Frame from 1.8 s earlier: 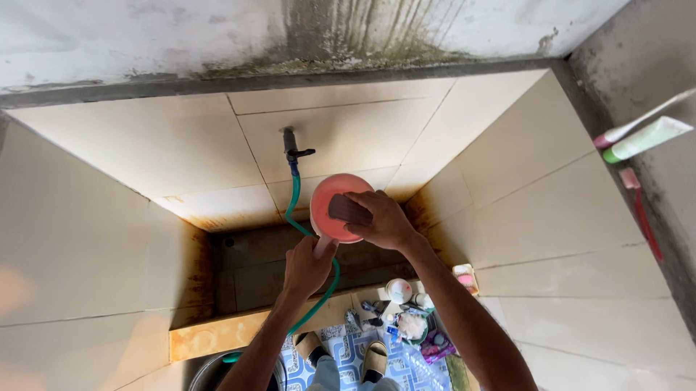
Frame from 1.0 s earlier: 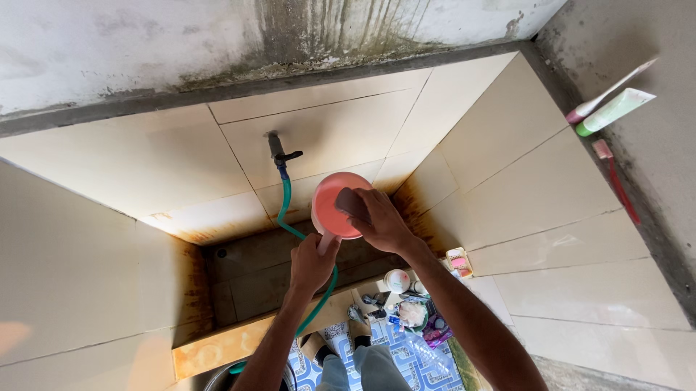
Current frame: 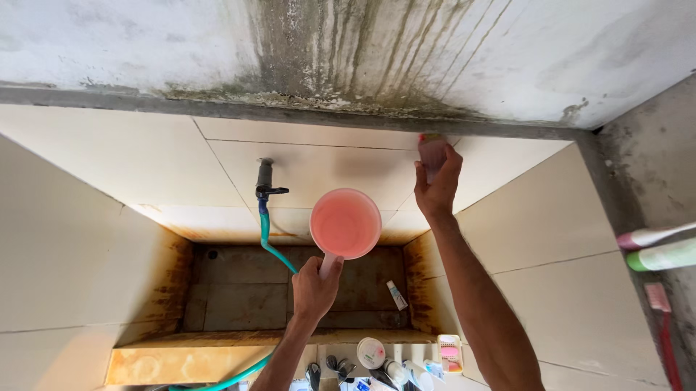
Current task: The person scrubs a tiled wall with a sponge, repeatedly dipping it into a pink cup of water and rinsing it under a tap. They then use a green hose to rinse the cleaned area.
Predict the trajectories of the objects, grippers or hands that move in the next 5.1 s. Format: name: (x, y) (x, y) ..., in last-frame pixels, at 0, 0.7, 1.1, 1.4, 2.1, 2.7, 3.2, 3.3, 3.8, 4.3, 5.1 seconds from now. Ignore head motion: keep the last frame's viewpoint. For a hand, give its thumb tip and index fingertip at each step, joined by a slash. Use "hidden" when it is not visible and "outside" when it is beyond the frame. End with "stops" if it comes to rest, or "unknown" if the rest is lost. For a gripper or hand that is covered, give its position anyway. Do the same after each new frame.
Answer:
pink plastic water dipper: (345, 224) (331, 222) (361, 216) (379, 214) (329, 234) (294, 257) (290, 262) (282, 264) (267, 263) (270, 263) (260, 289)
scrub brush with red and yellow bristles: (433, 154) (405, 148) (483, 153) (473, 168) (434, 171) (354, 174) (371, 168) (349, 168) (354, 163) (352, 165) (275, 280)
left hand: (340, 259)/(329, 275) (329, 256)/(321, 273) (357, 249)/(347, 265) (373, 244)/(362, 260) (329, 268)/(322, 284) (295, 292)/(288, 309) (289, 298)/(284, 315) (282, 301)/(278, 318) (268, 300)/(263, 316) (269, 300)/(263, 319) (264, 328)/(258, 338)
right hand: (418, 163)/(446, 145) (405, 161)/(414, 139) (465, 158)/(500, 151) (461, 176)/(483, 166) (417, 172)/(434, 175) (344, 182)/(362, 171) (356, 171)/(378, 167) (337, 173)/(356, 166) (344, 170)/(345, 166) (337, 176)/(359, 166) (278, 302)/(272, 275)

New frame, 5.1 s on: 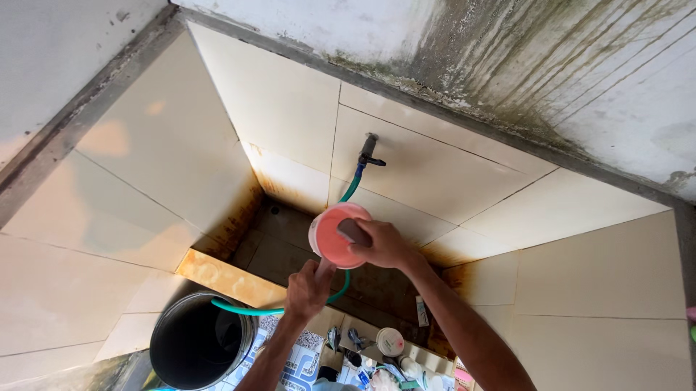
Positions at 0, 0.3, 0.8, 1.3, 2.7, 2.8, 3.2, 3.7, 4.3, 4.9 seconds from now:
pink plastic water dipper: (337, 236) (340, 246) (332, 224) (318, 216) (320, 203) (319, 202) (317, 203) (313, 208) (335, 237) (359, 253)
scrub brush with red and yellow bristles: (353, 232) (350, 237) (364, 167) (360, 153) (377, 166) (377, 160) (375, 162) (375, 174) (341, 241) (359, 252)
left hand: (332, 266)/(321, 274) (339, 281)/(321, 284) (316, 250)/(306, 258) (303, 240)/(295, 252) (306, 230)/(299, 242) (306, 229)/(299, 241) (304, 230)/(298, 243) (301, 235)/(293, 243) (327, 278)/(311, 275) (351, 286)/(337, 281)
right hand: (351, 250)/(351, 228) (339, 255)/(344, 238) (365, 179)/(369, 162) (360, 163)/(366, 157) (371, 172)/(381, 164) (371, 162)/(382, 158) (369, 163)/(379, 157) (365, 178)/(380, 164) (330, 255)/(337, 245) (351, 266)/(357, 242)

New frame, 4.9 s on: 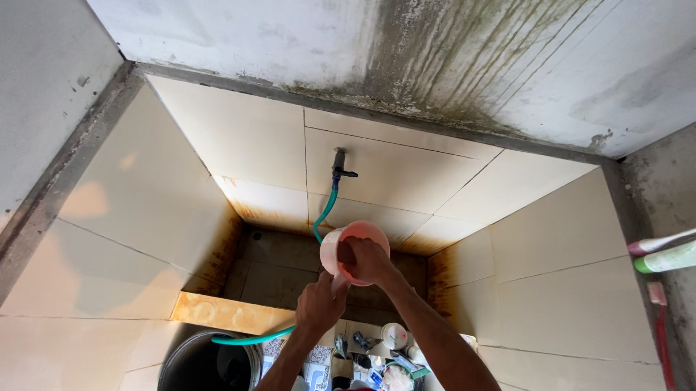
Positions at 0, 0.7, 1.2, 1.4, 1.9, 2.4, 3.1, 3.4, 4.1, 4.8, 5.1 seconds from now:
pink plastic water dipper: (348, 252) (371, 220) (362, 226) (368, 226) (372, 227) (369, 227) (361, 226) (351, 230) (389, 223) (394, 224) (397, 223)
scrub brush with red and yellow bristles: (348, 252) (380, 136) (371, 177) (378, 174) (380, 171) (405, 164) (390, 187) (357, 173) (438, 163) (456, 176) (460, 175)
left hand: (347, 284)/(333, 283) (363, 246)/(352, 253) (357, 250)/(347, 260) (363, 248)/(352, 258) (366, 251)/(357, 261) (364, 252)/(354, 263) (356, 251)/(348, 262) (348, 256)/(342, 267) (383, 249)/(375, 259) (388, 248)/(378, 257) (390, 247)/(381, 257)
right hand: (344, 267)/(345, 244) (382, 151)/(378, 126) (382, 188)/(363, 179) (389, 183)/(371, 177) (386, 181)/(371, 176) (413, 172)/(395, 167) (400, 197)/(381, 191) (358, 185)/(345, 181) (442, 171)/(429, 165) (457, 184)/(451, 181) (460, 183)/(452, 178)

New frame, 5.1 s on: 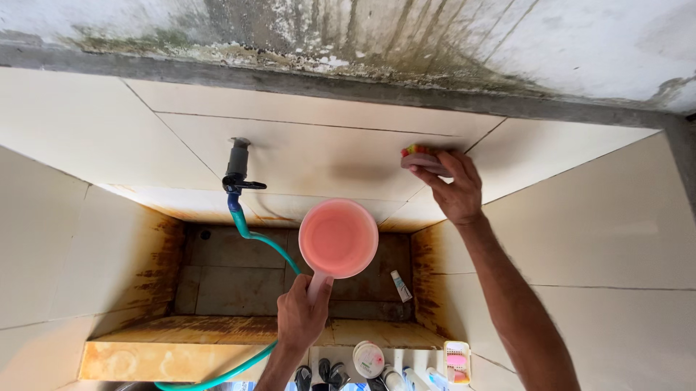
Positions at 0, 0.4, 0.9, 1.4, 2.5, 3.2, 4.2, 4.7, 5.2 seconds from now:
pink plastic water dipper: (338, 239) (331, 244) (289, 330) outside outside outside outside (50, 384) outside
scrub brush with red and yellow bristles: (425, 160) (398, 186) (407, 219) (283, 317) (173, 315) (112, 230) (133, 306) (148, 309) (174, 307)
left hand: (328, 279)/(318, 292) (326, 278)/(313, 289) (307, 311)/(294, 317) (273, 379)/(259, 382) (138, 378)/(140, 376) (105, 312)/(94, 317) (135, 370)/(135, 379) (162, 370)/(157, 383) (139, 389)/(100, 389)
right hand: (428, 171)/(414, 167) (407, 197)/(388, 190) (403, 235)/(415, 202) (288, 339)/(278, 289) (181, 335)/(182, 301) (100, 216)/(115, 217) (119, 293)/(134, 303) (134, 297)/(151, 308) (172, 292)/(179, 308)

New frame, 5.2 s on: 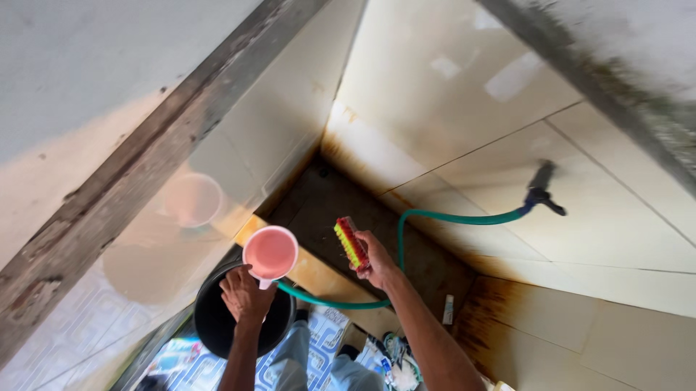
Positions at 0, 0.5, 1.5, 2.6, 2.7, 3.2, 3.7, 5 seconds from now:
scrub brush with red and yellow bristles: (351, 243) (394, 171) (428, 40) (483, 74) (473, 87) (426, 136) (505, 102) (465, 63)
left hand: (275, 284)/(249, 266) (387, 171)/(380, 150) (425, 13)/(406, 15) (481, 48)/(452, 63) (467, 66)/(443, 79) (419, 122)/(401, 133) (500, 81)/(469, 96) (453, 38)/(429, 57)
right hand: (359, 232)/(350, 246) (390, 195)/(402, 175) (455, 44)/(438, 52) (510, 83)/(491, 88) (495, 93)/(480, 97) (442, 140)/(433, 148) (533, 108)/(511, 117) (491, 68)/(469, 78)

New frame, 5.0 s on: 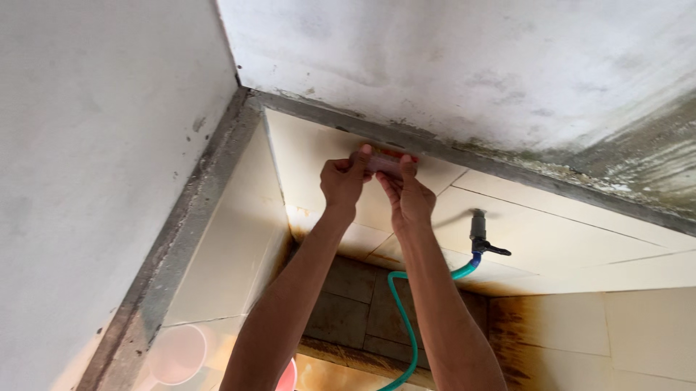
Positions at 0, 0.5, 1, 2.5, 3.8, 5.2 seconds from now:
scrub brush with red and yellow bristles: (385, 162) (308, 150) (313, 193) (383, 219) (468, 195) outside
left hand: (366, 149)/(355, 164) (286, 140)/(293, 158) (296, 184)/(305, 198) (371, 212)/(363, 222) (438, 187)/(432, 194) outside
right hand: (406, 161)/(395, 169) (324, 152)/(318, 158) (324, 194)/(322, 198) (397, 219)/(391, 224) (500, 201)/(481, 204) outside

